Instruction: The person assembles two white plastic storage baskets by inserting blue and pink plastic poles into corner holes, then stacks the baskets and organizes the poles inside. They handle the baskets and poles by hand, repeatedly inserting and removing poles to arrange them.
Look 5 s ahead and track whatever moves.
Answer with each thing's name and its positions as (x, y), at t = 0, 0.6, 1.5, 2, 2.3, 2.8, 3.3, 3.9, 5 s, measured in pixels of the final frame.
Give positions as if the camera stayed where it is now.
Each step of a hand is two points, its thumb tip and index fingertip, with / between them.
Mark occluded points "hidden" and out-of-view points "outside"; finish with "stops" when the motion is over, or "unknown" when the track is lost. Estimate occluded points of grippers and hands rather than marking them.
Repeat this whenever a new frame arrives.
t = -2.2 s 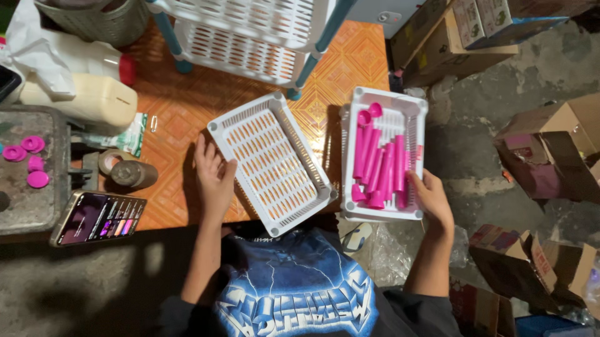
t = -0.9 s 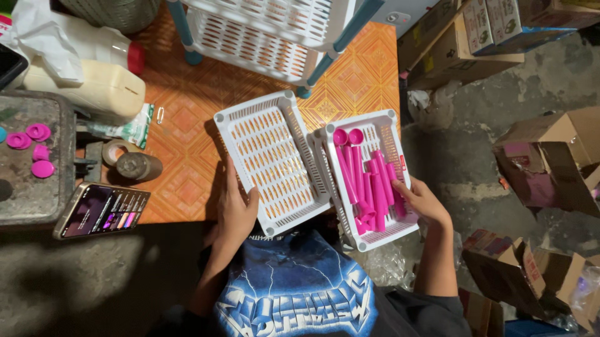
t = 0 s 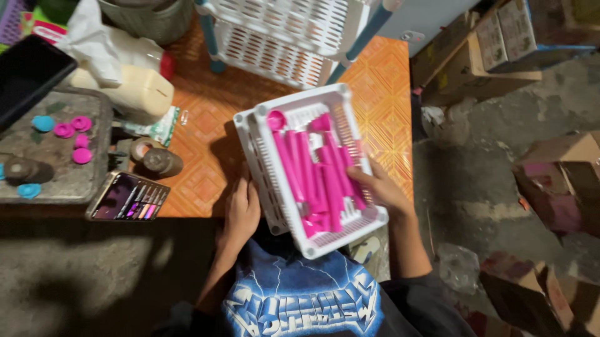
white basket holding pink poles: (321, 169) (304, 167) (395, 79) (410, 83) stops
white slotted basket: (286, 167) (302, 171) hidden hidden hidden hidden hidden hidden hidden
bunch of pink poles: (315, 172) (301, 168) (393, 81) (409, 72) stops
white basket with red sticker: (286, 17) (286, 17) outside outside (320, 33) (298, 20) (288, 11) outside (310, 5)
white slotted rack basket: hidden hidden (290, 5) (286, 76) (284, 103) (280, 103) (281, 98) stops
white basket with blue feet: (274, 58) (274, 58) (288, 63) (287, 117) (290, 139) (285, 139) (283, 133) stops
blue plastic pole: (369, 33) (369, 33) (378, 35) (384, 99) (382, 127) (389, 120) (396, 113) stops
blue plastic pole: hidden hidden outside (190, 58) (189, 100) (188, 103) (194, 94) stops
left hand: (252, 181)/(246, 163) (285, 215)/(279, 201) (295, 47)/(303, 17) (281, 107)/(300, 97) (298, 142)/(301, 104) (301, 142)/(308, 120) (300, 137)/(299, 100) (308, 134)/(293, 93) (305, 133)/(311, 114)
right hand: (351, 171)/(346, 160) (347, 194)/(349, 167) (420, 105)/(419, 96) (463, 88)/(485, 68) (368, 120)/(388, 88) (337, 96)/(337, 69) (231, 101)/(232, 55) (243, 69)/(235, 38) outside

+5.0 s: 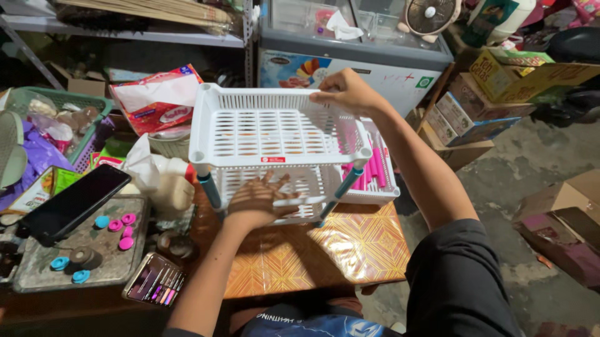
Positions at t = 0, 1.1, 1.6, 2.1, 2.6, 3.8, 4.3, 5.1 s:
white basket with red sticker: (281, 128) (469, 203) (387, 268) (380, 264) stops
white slotted rack basket: (274, 187) (277, 173) stops
blue plastic pole: (348, 183) (348, 183) (348, 183) (348, 183) (356, 174) (365, 231) stops
blue plastic pole: hidden (337, 121) (337, 121) (337, 121) (337, 121) (337, 121) (334, 120) (387, 243)
right hand: (314, 98)/(321, 98) (501, 232)/(499, 228) (421, 293)/(419, 291) (404, 210)/(408, 195) (341, 164)/(349, 183) (372, 129)/(369, 131) (330, 95)/(336, 111) (379, 220)/(377, 225)

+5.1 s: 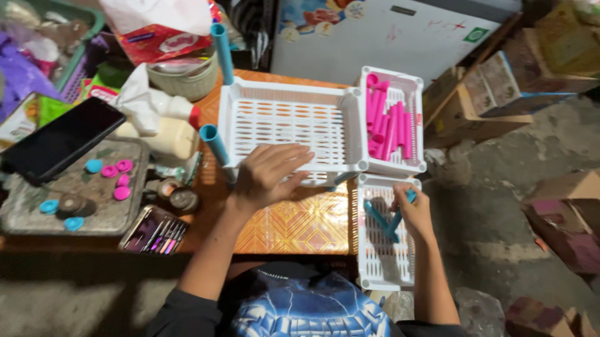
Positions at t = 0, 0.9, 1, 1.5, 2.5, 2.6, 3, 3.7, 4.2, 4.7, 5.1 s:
white slotted rack basket: (292, 127) (290, 135) (287, 136) (289, 133) (292, 134) (292, 135) (293, 134) (297, 130) (287, 123) (287, 123) (292, 114)
white basket with blue feet: (295, 178) (295, 178) (295, 178) (295, 178) (295, 178) (295, 178) (295, 178) (295, 178) (295, 178) (295, 178) (291, 163)
blue plastic pole: (400, 213) (372, 236) stops
blue plastic pole: (215, 145) (200, 141) (192, 145) (280, 177) (389, 219) stops
blue plastic pole: (223, 54) (223, 54) (223, 54) (223, 54) (213, 49) (211, 49) (213, 60) (275, 88) (352, 195) (391, 210) (380, 209)
left hand: (307, 172)/(309, 154) (222, 126)/(211, 151) (195, 127)/(190, 151) (287, 182)/(291, 184) (228, 19)/(216, 53) (224, 17)/(219, 53) (223, 21)/(214, 53) (286, 54)/(265, 77) (332, 210)/(325, 191) (238, 193)/(249, 212) (268, 165)/(261, 158)
right hand: (396, 187)/(393, 192) (277, 177)/(284, 167) (277, 179)/(284, 169) (288, 205)/(291, 176) (288, 183)/(292, 157) (284, 181)/(290, 159) (282, 183)/(291, 166) (281, 180)/(288, 153) (343, 210)/(342, 191) (422, 203)/(411, 203) (389, 191)/(381, 207)

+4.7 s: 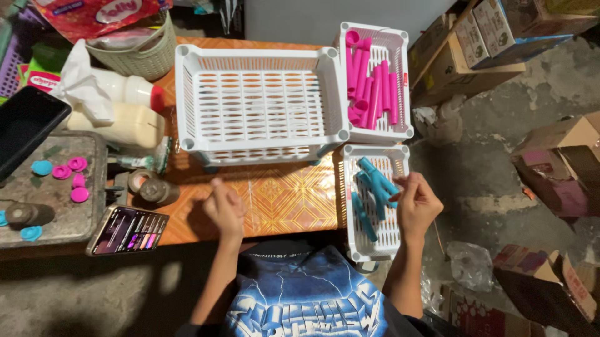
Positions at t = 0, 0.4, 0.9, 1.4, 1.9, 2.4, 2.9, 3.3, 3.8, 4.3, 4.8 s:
white slotted rack basket: (260, 99) (268, 89) (310, 149) (316, 147) (318, 154) (320, 158) (315, 156) (317, 163) (315, 167) (320, 167) (322, 171)
white basket with blue feet: (260, 154) (266, 145) (215, 114) (221, 131) (227, 132) (226, 133) (230, 143) (228, 142) (225, 143) (225, 138) (221, 137)
blue plastic pole: hidden hidden (255, 185) (266, 194) (273, 201) (275, 201) (261, 190) (263, 195) (262, 196) (261, 191) (263, 206)
blue plastic pole: hidden hidden (292, 74) (287, 84) (291, 90) (295, 94) (292, 91) (296, 93) (297, 97) (294, 90) (295, 98)
blue plastic pole: hidden hidden (272, 115) (272, 138) (275, 138) (276, 142) (275, 146) (277, 146) (275, 150) stops
blue plastic pole: hidden hidden hidden hidden hidden hidden (262, 207) (261, 207) (256, 210) (253, 210) (261, 188)
left hand: (217, 181)/(232, 199) (249, 146)/(241, 139) (214, 163)/(177, 152) (235, 207)/(180, 174) (305, 202)/(267, 197) (294, 202)/(285, 189) (272, 93)/(293, 80) (277, 94)/(297, 84) (274, 94)/(289, 90) (282, 95)/(309, 66) (226, 199)/(187, 191)
right hand: (413, 176)/(402, 176) (378, 166)/(371, 183) (375, 185)/(372, 184) (322, 226)/(338, 176) (313, 214)/(324, 200) (349, 208)/(351, 171) (330, 100)/(321, 106) (341, 105)/(337, 116) (345, 112)/(339, 120) (358, 109)/(341, 109) (298, 235)/(296, 217)

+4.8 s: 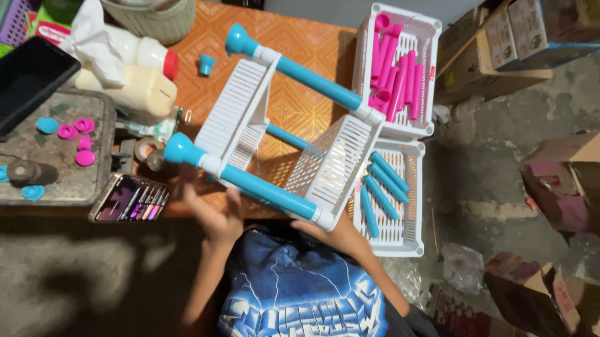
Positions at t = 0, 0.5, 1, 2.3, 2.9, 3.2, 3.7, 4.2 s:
white slotted rack basket: (339, 168) (326, 128) (329, 127) (329, 125) (332, 125) (336, 125) (334, 124) (333, 129)
white basket with blue feet: (236, 114) (235, 119) (246, 120) (248, 118) (251, 119) (250, 114) stops
blue plastic pole: (268, 192) (281, 201) (295, 204) (296, 200) (295, 197) (290, 195) (292, 193) (284, 195)
blue plastic pole: (319, 83) (293, 50) (301, 49) (294, 50) (304, 49) (308, 50) stops
blue plastic pole: (288, 138) (288, 32) (288, 75) (290, 84) (293, 84) stops
blue plastic pole: (271, 175) (281, 155) (288, 187) (294, 190) (290, 189) hidden hidden hidden
left hand: (234, 182)/(194, 168) (250, 178)/(216, 143) (261, 179)/(244, 139) (259, 174)/(249, 133) (270, 187)/(266, 186) (256, 184)/(254, 187) (255, 180)/(251, 177) (255, 172)/(250, 176)
right hand: (300, 227)/(300, 208) (325, 183)/(321, 180) (337, 173)/(330, 179) (348, 209)/(338, 181) (326, 201)/(323, 199) (335, 197)/(331, 189) (333, 200)/(333, 192) (327, 205)/(327, 197)

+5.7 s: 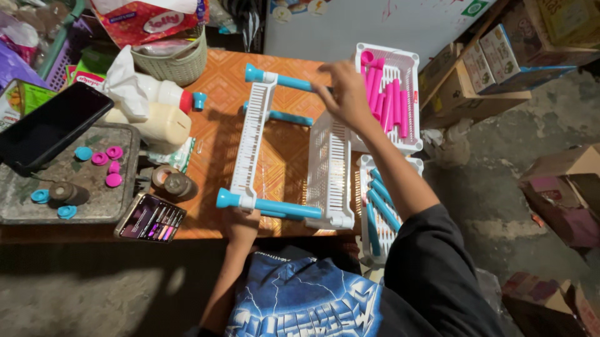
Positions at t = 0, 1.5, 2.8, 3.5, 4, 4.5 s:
white basket with red sticker: (389, 210) (396, 204) (329, 198) (319, 183) (313, 184) (315, 193)
white slotted rack basket: (330, 168) (318, 189) (318, 189) (318, 189) (313, 188) hidden
white basket with blue feet: (251, 140) (232, 130) (232, 135) (218, 131) stops
blue plastic pole: (379, 178) (392, 182) (340, 169) (326, 150) (326, 157) (330, 165)
blue plastic pole: (373, 230) hidden (347, 223) (335, 212) (328, 205) (324, 216)
blue plastic pole: (383, 194) (392, 193) (343, 191) (321, 169) (330, 177) (330, 189)
blue plastic pole: (384, 211) (387, 207) (349, 213) (327, 189) (335, 198) (332, 208)
blue plastic pole: (289, 210) (260, 209) (262, 209) (254, 201) (260, 201) (260, 201)
blue plastic pole: (298, 84) (288, 77) (286, 81) (265, 70) stops
blue plastic pole: (291, 118) (279, 112) (277, 115) (263, 107) stops
blue plastic pole: (272, 214) (263, 235) (265, 233) (264, 230) (262, 227) (263, 235)
left hand: (256, 195)/(248, 193) (230, 187)/(229, 191) (230, 187)/(228, 190) (229, 186)/(219, 188) (236, 222)/(218, 215) (260, 239)/(266, 229)
right hand: (314, 88)/(323, 73) (362, 206)/(370, 202) (300, 212)/(305, 204) (316, 195)/(321, 175) (356, 196)/(361, 186) (348, 211)/(356, 196)

